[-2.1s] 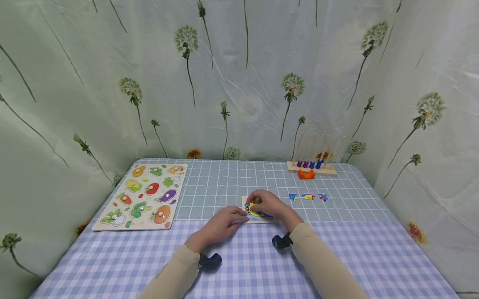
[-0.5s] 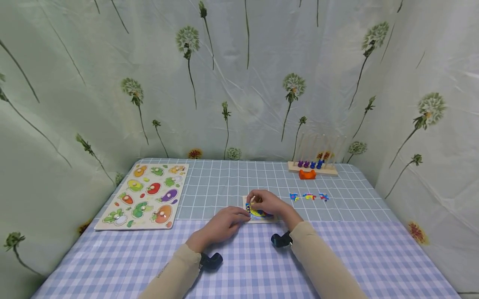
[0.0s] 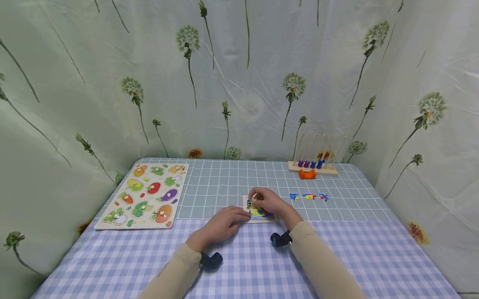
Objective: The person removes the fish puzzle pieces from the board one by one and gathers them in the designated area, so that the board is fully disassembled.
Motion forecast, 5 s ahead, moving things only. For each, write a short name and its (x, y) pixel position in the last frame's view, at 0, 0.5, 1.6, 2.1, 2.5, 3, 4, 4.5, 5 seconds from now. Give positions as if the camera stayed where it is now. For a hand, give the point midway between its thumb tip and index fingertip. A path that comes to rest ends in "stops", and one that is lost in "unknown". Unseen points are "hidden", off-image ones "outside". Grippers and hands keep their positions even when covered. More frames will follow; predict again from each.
yellow and blue fish-eye puzzle piece: (251, 204) (249, 204) (282, 198) (296, 204) (298, 208) stops
right hand: (248, 203) (247, 202) (280, 196) (294, 203) (296, 206) (295, 207) (276, 200) (256, 205) (255, 207)

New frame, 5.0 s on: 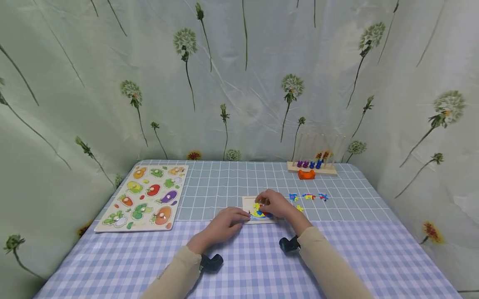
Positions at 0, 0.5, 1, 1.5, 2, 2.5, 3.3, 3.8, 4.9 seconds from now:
yellow fish-body puzzle piece: (257, 207) (258, 206) (260, 205) (260, 204) (260, 204) (266, 200) (298, 200) (309, 205) (312, 209)
right hand: (255, 207) (255, 206) (257, 205) (257, 203) (258, 202) (263, 197) (294, 195) (308, 202) (313, 209)

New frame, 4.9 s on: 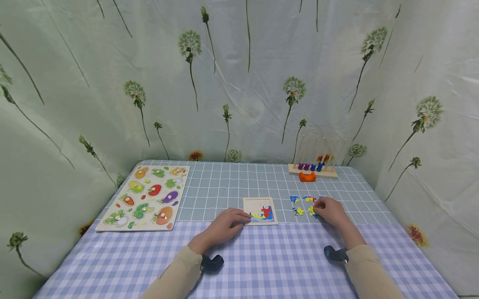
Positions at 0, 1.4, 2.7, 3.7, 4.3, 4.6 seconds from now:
red fish-tail puzzle piece: (267, 210) (267, 210) (267, 209) (268, 208) (285, 201) (296, 202)
right hand: (314, 211) (280, 203) (262, 210) (264, 209) (282, 200) (294, 199)

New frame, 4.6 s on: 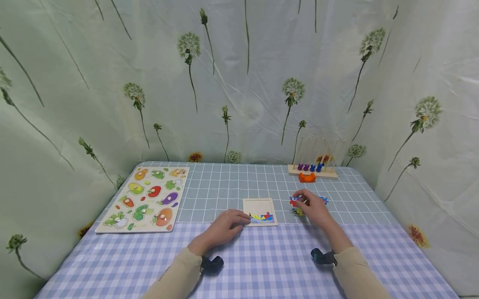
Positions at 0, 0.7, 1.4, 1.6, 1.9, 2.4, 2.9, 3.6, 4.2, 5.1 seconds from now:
red fish-tail puzzle piece: (296, 203) (322, 207) (327, 212) stops
right hand: (293, 200) (321, 206) (327, 213) (328, 213) (328, 213) (322, 207) (298, 205) (258, 212) (249, 218) (248, 218)

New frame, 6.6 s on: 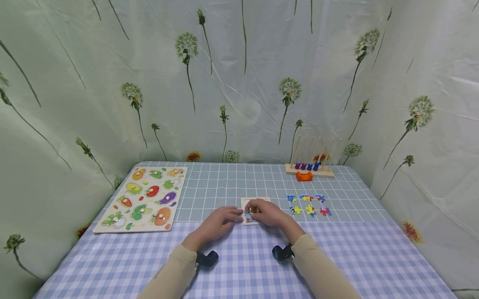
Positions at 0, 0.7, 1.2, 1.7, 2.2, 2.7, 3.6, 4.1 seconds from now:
light blue corner puzzle piece: (249, 215) (250, 214) (250, 213) (251, 215) (249, 215) (245, 216) (257, 205) (275, 206)
right hand: (246, 216) (249, 216) (249, 216) (249, 216) (249, 216) (246, 217) (257, 206) (274, 206)

